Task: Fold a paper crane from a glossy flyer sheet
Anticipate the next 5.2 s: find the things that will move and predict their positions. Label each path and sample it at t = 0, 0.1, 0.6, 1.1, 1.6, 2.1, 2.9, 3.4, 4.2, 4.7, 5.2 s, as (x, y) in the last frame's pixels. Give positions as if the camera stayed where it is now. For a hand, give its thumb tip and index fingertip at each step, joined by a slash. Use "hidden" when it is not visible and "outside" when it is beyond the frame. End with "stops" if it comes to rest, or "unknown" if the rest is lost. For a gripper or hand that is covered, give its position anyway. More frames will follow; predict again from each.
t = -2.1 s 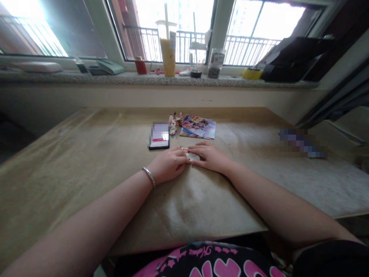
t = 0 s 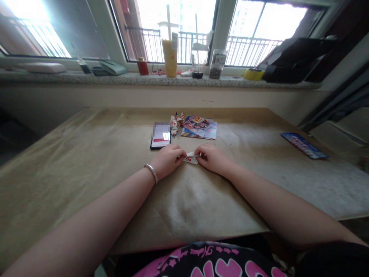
left hand: (183, 157)/(185, 158) (183, 157)/(185, 159) (181, 158)/(182, 159) (178, 158)/(178, 159) (182, 158)/(183, 158) (186, 161)/(183, 162) (185, 159)/(184, 158) (184, 157)/(187, 158) (176, 158)/(181, 162) (172, 160)/(177, 164) (172, 161)/(175, 165)
right hand: (199, 158)/(196, 158) (196, 159)/(194, 159) (200, 159)/(200, 160) (203, 159)/(204, 161) (200, 158)/(200, 160) (198, 156)/(196, 156) (196, 157)/(195, 157) (196, 157)/(192, 158) (199, 158)/(193, 160) (201, 159)/(195, 162) (202, 160)/(197, 164)

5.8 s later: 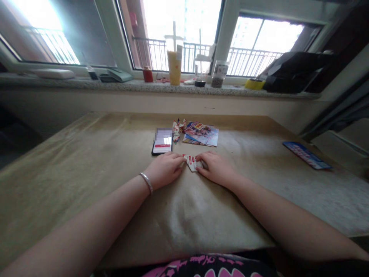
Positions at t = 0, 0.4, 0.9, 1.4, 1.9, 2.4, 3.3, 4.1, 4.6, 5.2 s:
left hand: (182, 168)/(187, 161) (192, 171)/(196, 161) (194, 167)/(191, 154) (193, 166)/(188, 174) (194, 165)/(190, 175) (189, 161)/(190, 160) (188, 168)/(191, 160) (190, 171)/(194, 168) (189, 171)/(192, 168) (185, 169)/(191, 169)
right hand: (198, 168)/(197, 162) (196, 166)/(196, 154) (192, 163)/(194, 162) (193, 161)/(192, 162) (202, 152)/(199, 164) (194, 162)/(192, 159) (198, 160)/(195, 152) (198, 160)/(193, 151) (194, 162)/(188, 160) (193, 156)/(191, 152)

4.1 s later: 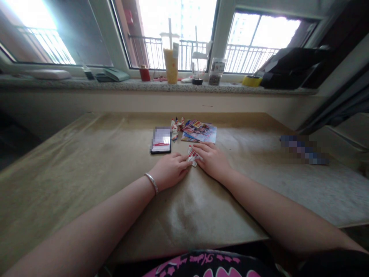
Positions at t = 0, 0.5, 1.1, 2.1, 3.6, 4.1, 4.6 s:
left hand: (188, 169)/(193, 165) (188, 169)/(191, 166) (183, 167)/(189, 166) (188, 159)/(188, 160) (194, 164)/(190, 158) (193, 166)/(190, 158) (188, 160)/(190, 148)
right hand: (196, 158)/(191, 149) (192, 160)/(187, 158) (191, 154)/(189, 150) (196, 154)/(190, 146) (196, 161)/(194, 149) (195, 161)/(193, 149) (196, 160)/(196, 155)

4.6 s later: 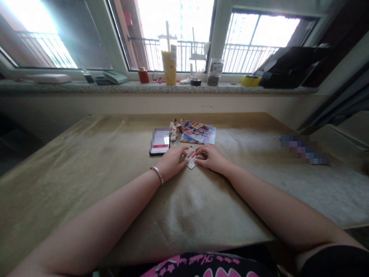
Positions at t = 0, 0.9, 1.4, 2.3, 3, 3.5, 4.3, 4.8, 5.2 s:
left hand: (187, 162)/(189, 150) (185, 159)/(189, 159) (187, 161)/(190, 161) (186, 162)/(189, 164) (187, 161)/(188, 161) (187, 161)/(189, 162) (185, 161)/(187, 162) (185, 162)/(187, 163) (182, 162)/(186, 165)
right hand: (195, 161)/(195, 156) (197, 159)/(194, 158) (198, 160)/(194, 161) (198, 162)/(194, 163) (197, 161)/(193, 161) (197, 162)/(194, 163) (199, 161)/(195, 162) stops

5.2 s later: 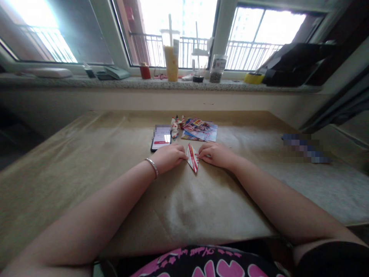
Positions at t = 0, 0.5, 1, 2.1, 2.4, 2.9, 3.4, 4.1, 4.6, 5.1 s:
left hand: (183, 158)/(187, 161) (181, 160)/(185, 163) (186, 162)/(189, 162) (189, 161)/(190, 151) (188, 159)/(192, 152) (187, 152)/(192, 151) (185, 163)/(193, 163) (188, 160)/(194, 166) (187, 162)/(191, 164) (186, 159)/(189, 160)
right hand: (201, 158)/(198, 160) (202, 157)/(198, 160) (202, 156)/(198, 158) (197, 159)/(193, 153) (195, 160)/(193, 154) (198, 153)/(199, 153) (198, 164)/(196, 162) (198, 159)/(195, 161) (199, 157)/(198, 157) (197, 157)/(199, 152)

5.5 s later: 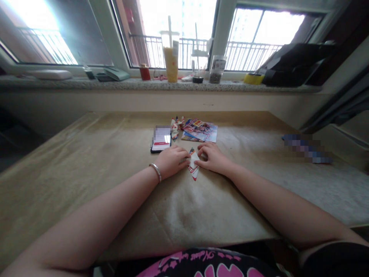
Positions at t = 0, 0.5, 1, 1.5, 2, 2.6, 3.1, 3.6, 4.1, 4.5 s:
left hand: (190, 162)/(190, 159) (188, 162)/(191, 155) (189, 162)/(190, 157) (187, 157)/(188, 157) (187, 158)/(191, 159) (186, 160)/(191, 163) (184, 160)/(188, 162) (180, 160)/(185, 163) (184, 161)/(186, 162) (186, 163)/(191, 165)

